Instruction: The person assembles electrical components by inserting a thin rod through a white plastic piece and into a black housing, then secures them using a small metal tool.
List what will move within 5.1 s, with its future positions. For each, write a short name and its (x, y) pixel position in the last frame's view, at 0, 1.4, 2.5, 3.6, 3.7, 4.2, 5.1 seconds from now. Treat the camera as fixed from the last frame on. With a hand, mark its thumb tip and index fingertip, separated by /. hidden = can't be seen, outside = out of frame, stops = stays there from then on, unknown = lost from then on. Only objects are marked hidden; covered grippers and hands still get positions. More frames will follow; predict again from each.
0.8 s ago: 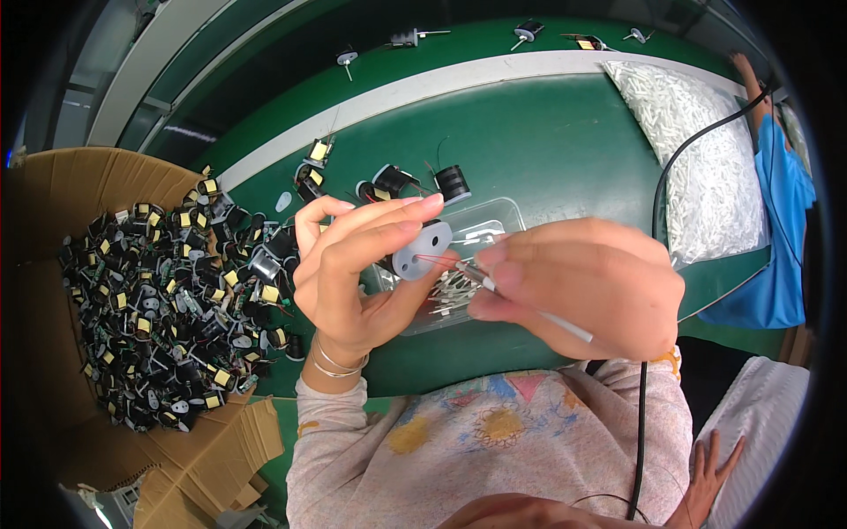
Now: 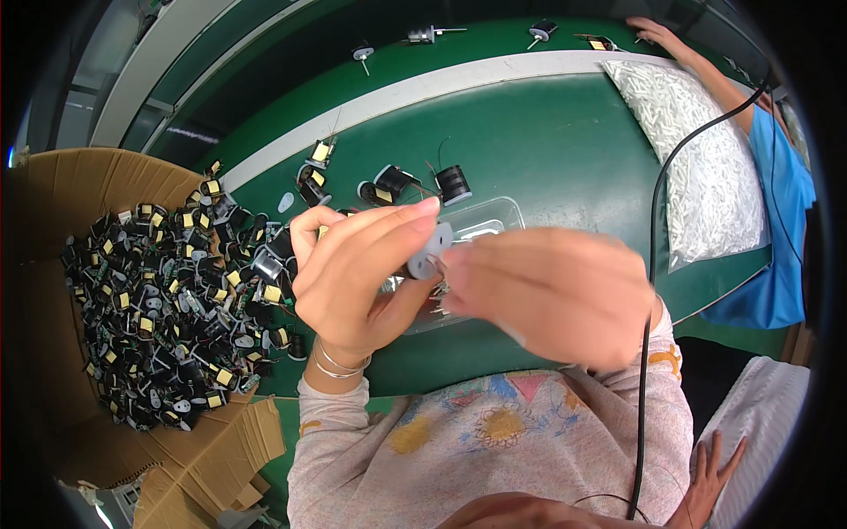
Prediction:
black housing with grey oval cap: (423, 253) (354, 105) (428, 36) stops
thin white rod with red wires: (445, 274) (396, 83) (451, 25) stops
black housing with grey oval cap: (453, 184) (453, 184) (361, 169) (418, 274) (420, 272) (417, 240) (418, 250)
thin white rod with red wires: hidden hidden hidden (528, 193) (541, 189) (484, 297) (511, 301)
left hand: (448, 250)/(411, 219) (367, 101)/(358, 89) (384, 175)/(359, 121) (431, 311)/(442, 248) (435, 307)/(444, 241) (445, 261)/(401, 209) (436, 255)/(407, 226)
right hand: (478, 282)/(477, 264) (479, 125)/(489, 60) (473, 245)/(470, 231) (500, 200)/(507, 165) (507, 199)/(518, 160) (502, 291)/(513, 299) (511, 287)/(530, 284)

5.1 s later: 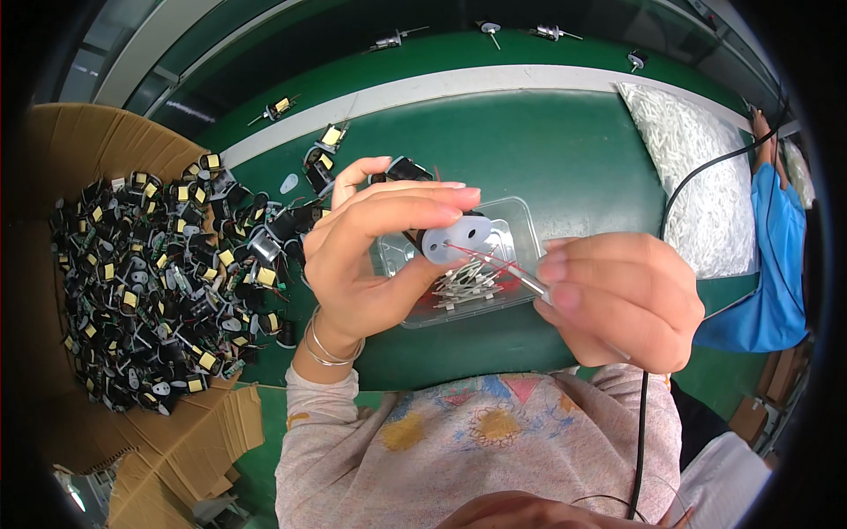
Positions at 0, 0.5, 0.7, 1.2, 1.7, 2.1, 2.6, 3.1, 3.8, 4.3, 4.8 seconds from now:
black housing with grey oval cap: (449, 238) (441, 232) (441, 230) (437, 232) (440, 237) (439, 237) (439, 233) (446, 232) (452, 227) (443, 216) (411, 146)
thin white rod with red wires: (545, 292) (539, 288) (534, 284) (529, 282) (519, 282) (514, 279) (507, 278) (496, 227) (497, 218) (489, 206) (483, 118)
left hand: (465, 244)/(449, 210) (463, 229)/(442, 203) (461, 226)/(444, 201) (457, 229)/(433, 198) (454, 232)/(436, 210) (456, 231)/(439, 208) (460, 233)/(435, 203) (480, 257)/(443, 206) (475, 239)/(457, 212) (466, 218)/(446, 194) (421, 134)/(408, 115)
right hand: (541, 281)/(572, 276) (545, 278)/(567, 268) (538, 276)/(559, 265) (537, 275)/(557, 262) (540, 300)/(546, 273) (539, 346)/(538, 278) (534, 309)/(541, 286) (518, 231)/(523, 218) (530, 229)/(519, 212) (513, 205)/(502, 194) (520, 124)/(511, 89)

